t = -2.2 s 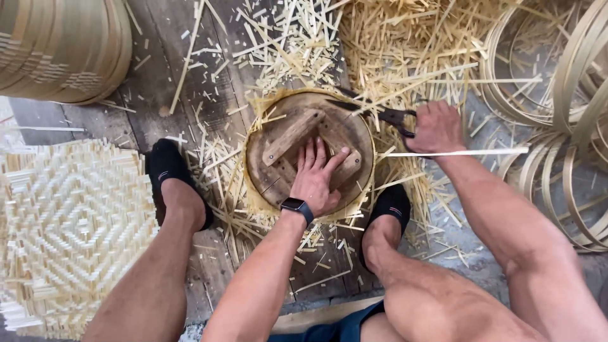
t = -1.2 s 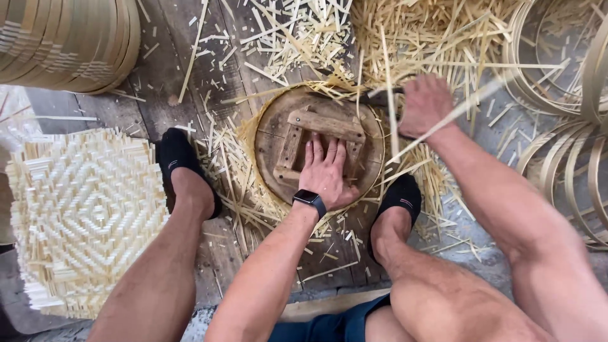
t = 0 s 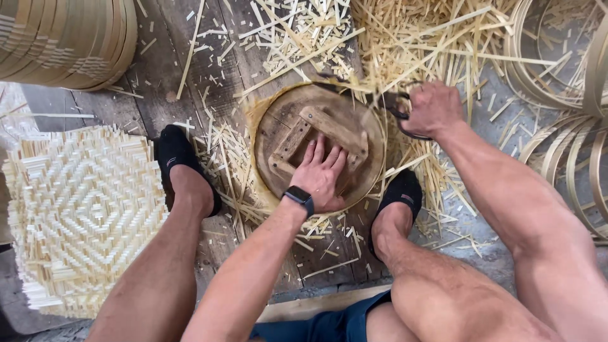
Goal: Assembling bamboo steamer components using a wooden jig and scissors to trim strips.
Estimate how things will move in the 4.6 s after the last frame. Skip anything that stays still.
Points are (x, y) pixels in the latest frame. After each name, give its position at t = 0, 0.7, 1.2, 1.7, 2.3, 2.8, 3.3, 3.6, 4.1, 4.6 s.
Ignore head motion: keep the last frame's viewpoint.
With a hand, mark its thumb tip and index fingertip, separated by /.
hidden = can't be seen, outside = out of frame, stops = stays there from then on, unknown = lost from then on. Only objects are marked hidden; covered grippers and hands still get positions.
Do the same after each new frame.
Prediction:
black scissors: (382, 99) (402, 104) (403, 108) (402, 116) (380, 109) (366, 103) (364, 97) (386, 106) (387, 123) (370, 105)
round wooden jig: (319, 148) (312, 147) (321, 154) (321, 163) (317, 155) (317, 156) (318, 151) (318, 151) (317, 150) (317, 156)
round woven bamboo tray: (319, 150) (312, 149) (321, 156) (321, 165) (317, 157) (317, 158) (318, 153) (318, 153) (317, 152) (317, 157)
left hand: (342, 204)/(342, 150) (350, 173)/(319, 121) (350, 190)/(347, 135) (338, 202)/(357, 149) (360, 162)/(319, 132) (351, 179)/(330, 136) (339, 193)/(339, 142) (328, 198)/(343, 148) (341, 184)/(338, 146) (358, 140)/(294, 114)
right hand: (409, 113)/(427, 110) (423, 115)/(441, 107) (426, 122)/(437, 116) (420, 123)/(436, 113) (398, 126)/(418, 100) (401, 117)/(415, 108) (399, 116)/(412, 99) (412, 123)/(425, 112) (402, 147)/(429, 131) (399, 124)/(416, 106)

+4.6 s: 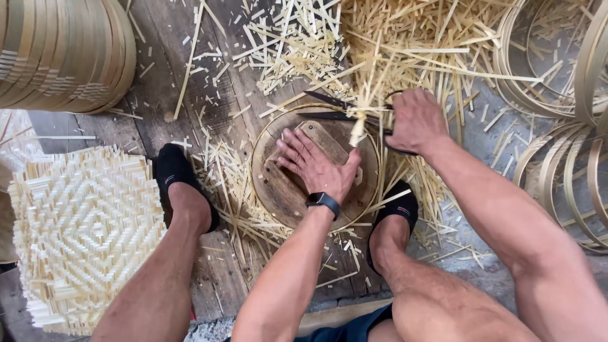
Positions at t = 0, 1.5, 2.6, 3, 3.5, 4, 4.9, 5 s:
black scissors: (366, 116) (451, 74) stops
round wooden jig: (316, 167) (327, 170) (328, 147) (328, 142) (319, 154) (371, 162) (338, 135) (337, 146)
round woven bamboo tray: (316, 169) (324, 174) (327, 149) (326, 143) (320, 153) (296, 147) hidden hidden
left hand: (356, 150)/(292, 128) (348, 108)/(333, 109) (285, 175)/(280, 176) (297, 194)/(291, 193) (306, 201)/(294, 198) (264, 199)/(266, 190) (167, 234)/(136, 207) (173, 239)/(130, 222)
right hand: (397, 133)/(413, 114) (376, 157)/(381, 155) (394, 147)/(400, 141) (392, 154)/(397, 154) (376, 157)/(389, 140) (401, 158)/(382, 138) (407, 104)/(373, 102) (422, 112)/(389, 107)

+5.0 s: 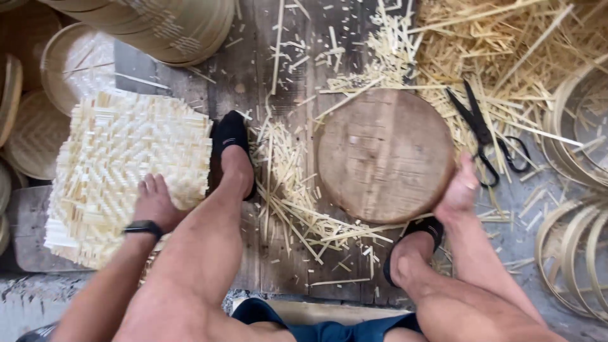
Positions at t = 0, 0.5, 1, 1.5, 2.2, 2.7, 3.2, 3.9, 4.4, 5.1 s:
round wooden jig: (384, 156) (350, 145) (350, 145) (350, 145) (350, 145) hidden hidden hidden hidden hidden
square woven bamboo mat: (138, 161) (54, 159) (360, 139) (361, 146) (409, 159) (352, 142) (341, 137) (355, 154) stops
thin bamboo hoop: hidden hidden hidden hidden hidden hidden outside (569, 210) (465, 314) (422, 142)
left hand: (187, 203)/(156, 173) (77, 191)/(80, 186) (303, 222)/(325, 198) (300, 162)/(290, 163) (373, 213)/(376, 206) (297, 161)/(291, 153) (288, 152)/(254, 137) (526, 142)/(542, 121) (382, 139)/(378, 203) (286, 105)/(308, 118)
right hand: (460, 151)/(430, 142) (400, 184)/(393, 186) (476, 147)/(435, 137) (425, 179)/(437, 167) (365, 187)/(369, 153) (416, 165)/(432, 136) outside outside (394, 189)/(444, 198) (605, 105)/(559, 140)

